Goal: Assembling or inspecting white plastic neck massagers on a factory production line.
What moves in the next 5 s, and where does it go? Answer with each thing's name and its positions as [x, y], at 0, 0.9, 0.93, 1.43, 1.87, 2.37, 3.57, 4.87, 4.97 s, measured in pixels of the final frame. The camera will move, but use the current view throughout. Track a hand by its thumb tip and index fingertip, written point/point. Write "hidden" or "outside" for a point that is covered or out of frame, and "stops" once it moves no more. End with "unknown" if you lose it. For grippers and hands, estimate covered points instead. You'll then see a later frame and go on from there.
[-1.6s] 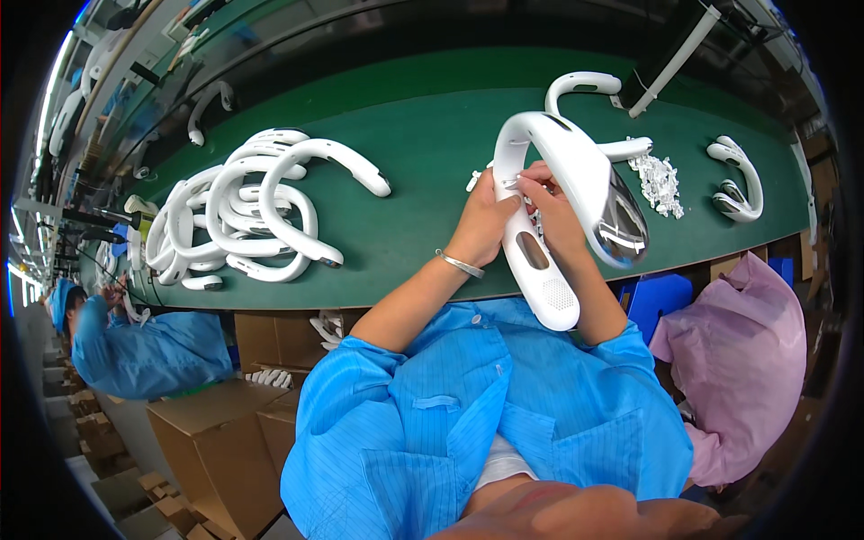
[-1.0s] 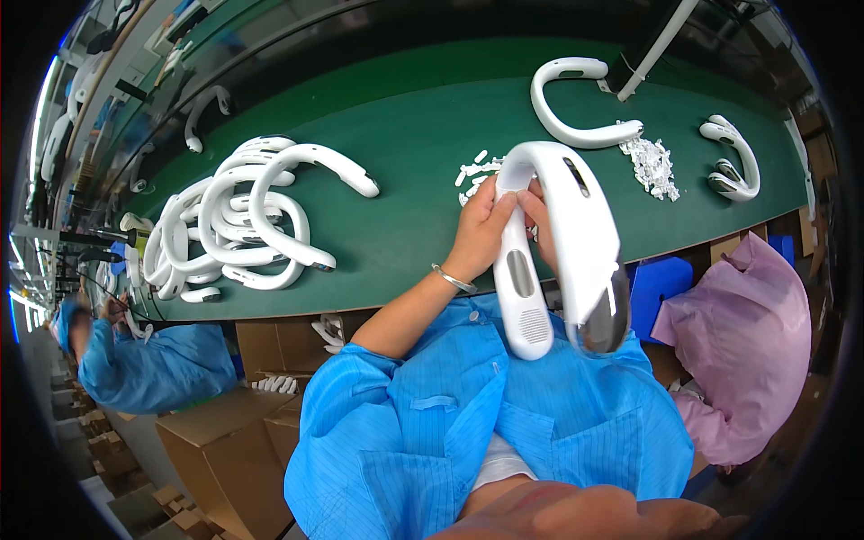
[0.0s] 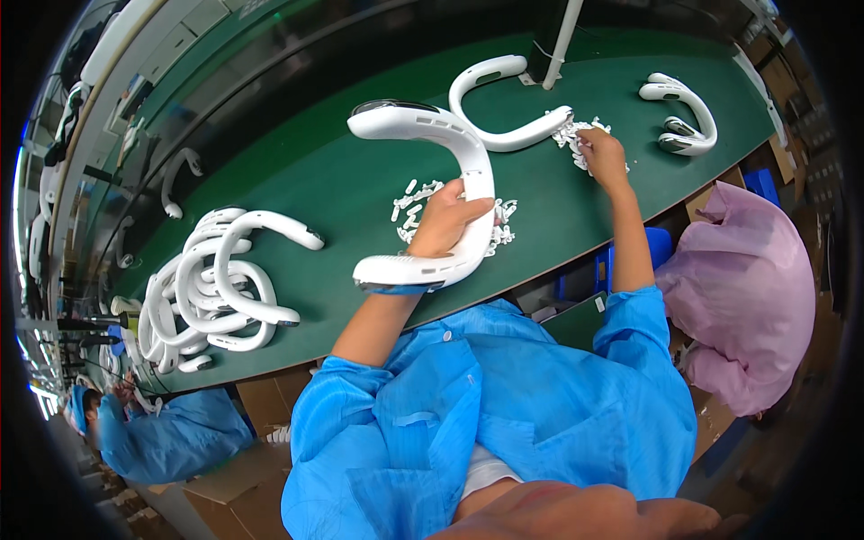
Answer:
white neck massager: [475, 182] [489, 167] [486, 163] [472, 180] [469, 184] [484, 174] [705, 115] [704, 106] [704, 106]
white neck massager: [170, 175] [170, 175] [170, 175] [170, 175] [170, 175] [170, 175] [243, 106] [491, 127] [508, 145]
small white plastic cover: hidden [567, 141] [563, 145] [485, 181] hidden hidden hidden hidden hidden
small white plastic cover: hidden hidden hidden hidden hidden hidden hidden [553, 145] [534, 144]
left hand: [489, 200]/[486, 184] [499, 182]/[493, 172] [499, 181]/[492, 170] [497, 193]/[491, 167] [490, 191]/[494, 171] [491, 187]/[496, 173] [238, 117]/[227, 118] [471, 167]/[472, 158] [486, 181]/[489, 171]
right hand: [579, 149]/[578, 139] [576, 142]/[570, 134] [570, 145]/[563, 137] [498, 187]/[495, 181] [511, 193]/[515, 172] [509, 189]/[506, 164] [714, 141]/[718, 148] [565, 147]/[558, 142] [546, 147]/[538, 142]

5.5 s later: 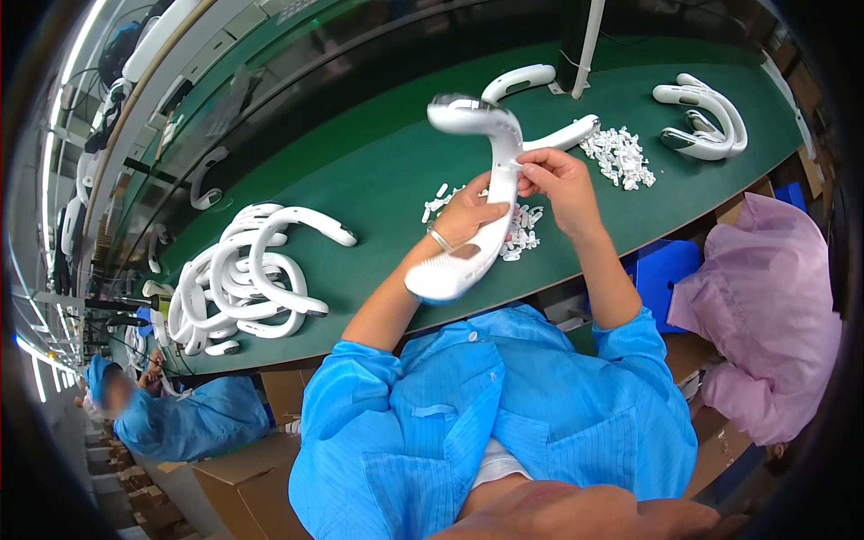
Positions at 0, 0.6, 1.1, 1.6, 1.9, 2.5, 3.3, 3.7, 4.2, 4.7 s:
white neck massager: [505, 175] [463, 209] [463, 206] [455, 199] [454, 189] [465, 205] [480, 184] [439, 192] [440, 182] [448, 203]
small white plastic cover: [517, 165] [502, 198] [507, 194] [513, 188] [482, 182] hidden hidden hidden hidden hidden
left hand: [507, 206]/[511, 180] [480, 193]/[481, 181] [480, 186]/[471, 170] [475, 186]/[465, 167] [492, 191]/[482, 170] [486, 202]/[492, 192] [494, 219]/[507, 211] [458, 214]/[463, 201] [465, 213]/[461, 192] [481, 212]/[473, 183]
right hand: [526, 169]/[518, 159] [510, 205]/[501, 193] [516, 201]/[503, 176] [509, 195]/[508, 187] [495, 189]/[494, 177] [493, 194]/[489, 151] [510, 163]/[504, 146] [508, 184]/[496, 180] [512, 183]/[507, 177] [494, 195]/[490, 192]

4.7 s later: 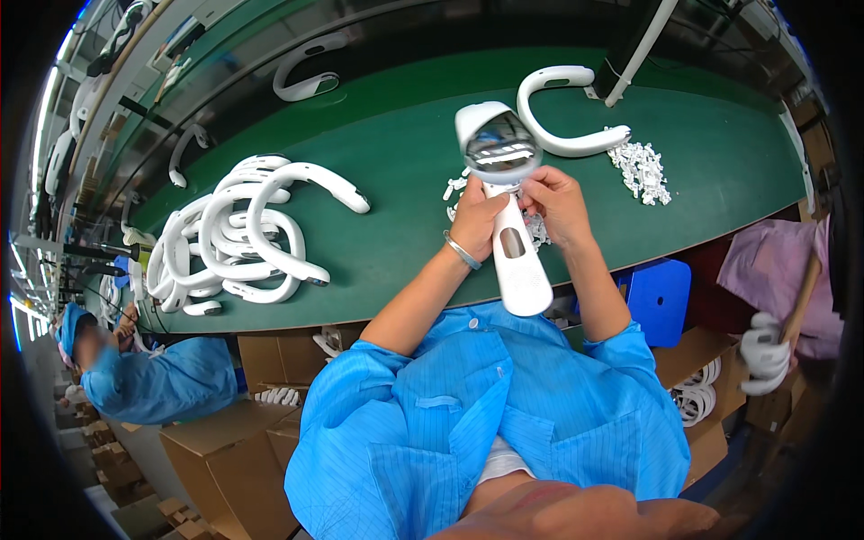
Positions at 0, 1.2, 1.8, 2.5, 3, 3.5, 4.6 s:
white neck massager: [494, 182] [530, 193] [610, 137] [736, 163] [738, 153] stops
white neck massager: [285, 67] [285, 67] [285, 67] [361, 39] [450, 32] [581, 143] [570, 182]
left hand: [511, 198]/[505, 168] [526, 211]/[522, 179] [552, 156]/[545, 129] [364, 56]/[349, 60] [435, 61]/[435, 56] [537, 156]/[541, 162] [548, 182]/[547, 160]
right hand: [525, 184]/[522, 180] [532, 204]/[529, 184] [616, 188]/[606, 177] [737, 184]/[740, 195] [635, 160]/[634, 152] [637, 154]/[636, 149] [578, 192]/[578, 183]

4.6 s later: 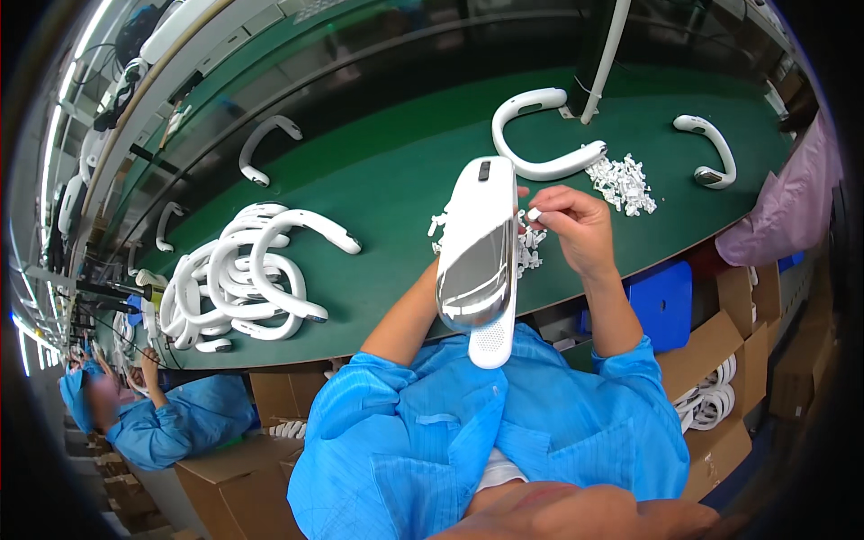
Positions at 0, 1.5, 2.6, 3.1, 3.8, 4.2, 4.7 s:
white neck massager: [486, 216] [504, 214] [485, 203] [497, 199] [511, 203] [512, 189] [719, 149]
left hand: [516, 209]/[516, 188] [518, 218]/[518, 194] [498, 225]/[500, 217] [510, 224]/[510, 209] [514, 232]/[517, 208] [513, 208]/[522, 202] [457, 94]/[443, 76]
right hand: [543, 216]/[540, 207] [545, 221]/[549, 195] [544, 218]/[535, 212] [548, 214]/[548, 207] [535, 231]/[534, 214] [542, 210]/[526, 209] [702, 176]/[704, 177]

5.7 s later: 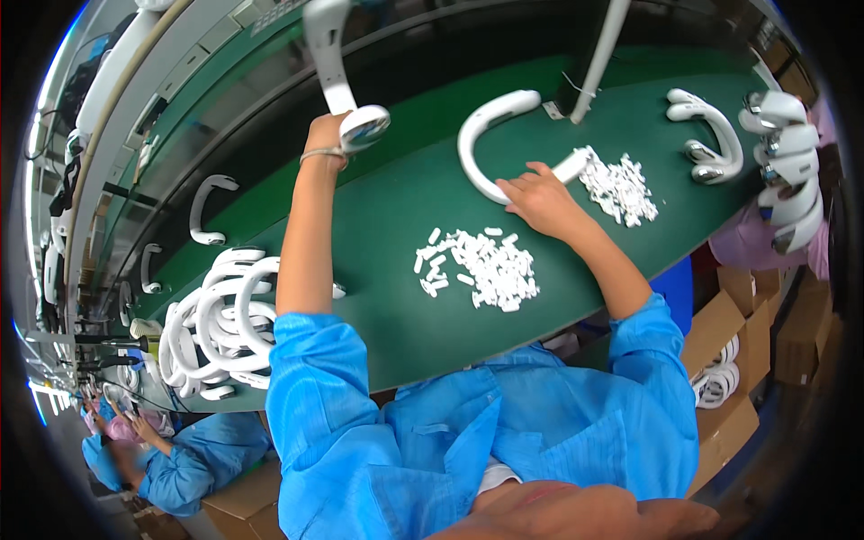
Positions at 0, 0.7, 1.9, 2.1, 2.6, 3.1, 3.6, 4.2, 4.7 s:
white neck massager: [336, 88] [443, 244] [458, 260] [477, 281] [470, 311] [465, 333] [456, 336] [450, 348] [449, 348]
white neck massager: [467, 151] [450, 180] stops
small white plastic cover: hidden hidden [518, 204] [512, 214] [518, 227] [498, 245] [503, 251] [495, 256] hidden
left hand: [354, 112]/[356, 118] [451, 230]/[456, 223] [475, 227]/[473, 205] [484, 232]/[480, 219] [492, 245]/[480, 219] [505, 254]/[497, 225] [494, 253]/[488, 224] [496, 262]/[491, 233] [490, 272]/[490, 240]
right hand: [513, 208]/[505, 186] [604, 158]/[602, 156] [526, 208]/[517, 198] [519, 220]/[512, 207] [526, 221]/[514, 212] [514, 247]/[511, 245] [512, 262]/[506, 245] [506, 260]/[507, 253] [512, 263]/[511, 242]

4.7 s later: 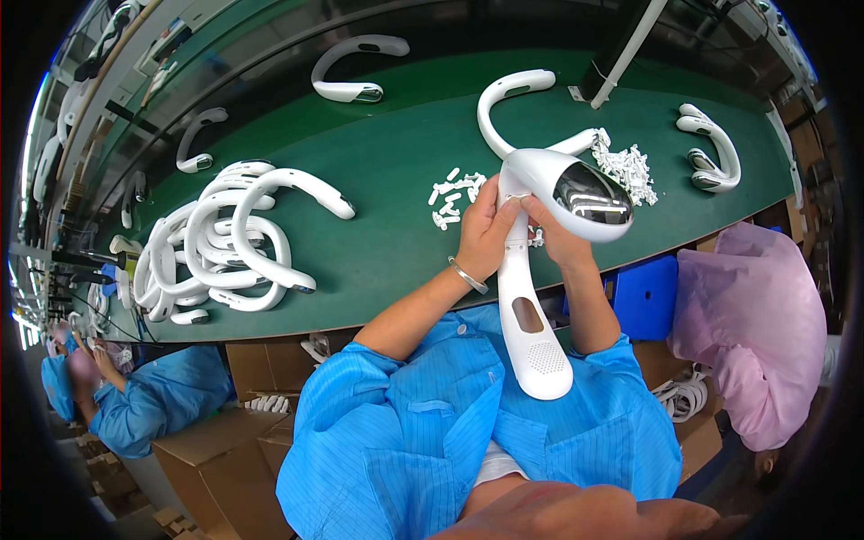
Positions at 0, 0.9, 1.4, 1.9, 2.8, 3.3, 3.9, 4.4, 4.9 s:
white neck massager: [513, 200] [372, 173] [351, 206] [425, 203] [481, 172] [488, 182] [505, 170] [521, 193] [525, 157]
white neck massager: [323, 62] [350, 49] [328, 127] [332, 154] stops
small white plastic cover: hidden hidden hidden hidden [506, 191] [513, 205] [503, 211] hidden hidden
left hand: [515, 200]/[516, 175] [384, 175]/[373, 158] [364, 218]/[357, 193] [429, 209]/[429, 193] [495, 206]/[482, 174] [505, 218]/[495, 181] [514, 224]/[509, 185] [519, 221]/[519, 191] [525, 173]/[527, 155]
right hand: [532, 201]/[532, 184] [401, 93]/[410, 61] [428, 162]/[413, 146] [512, 187]/[504, 179] [523, 196]/[514, 189] [525, 204]/[516, 197] [519, 220]/[507, 212] [543, 213]/[541, 186] [579, 234]/[558, 201]

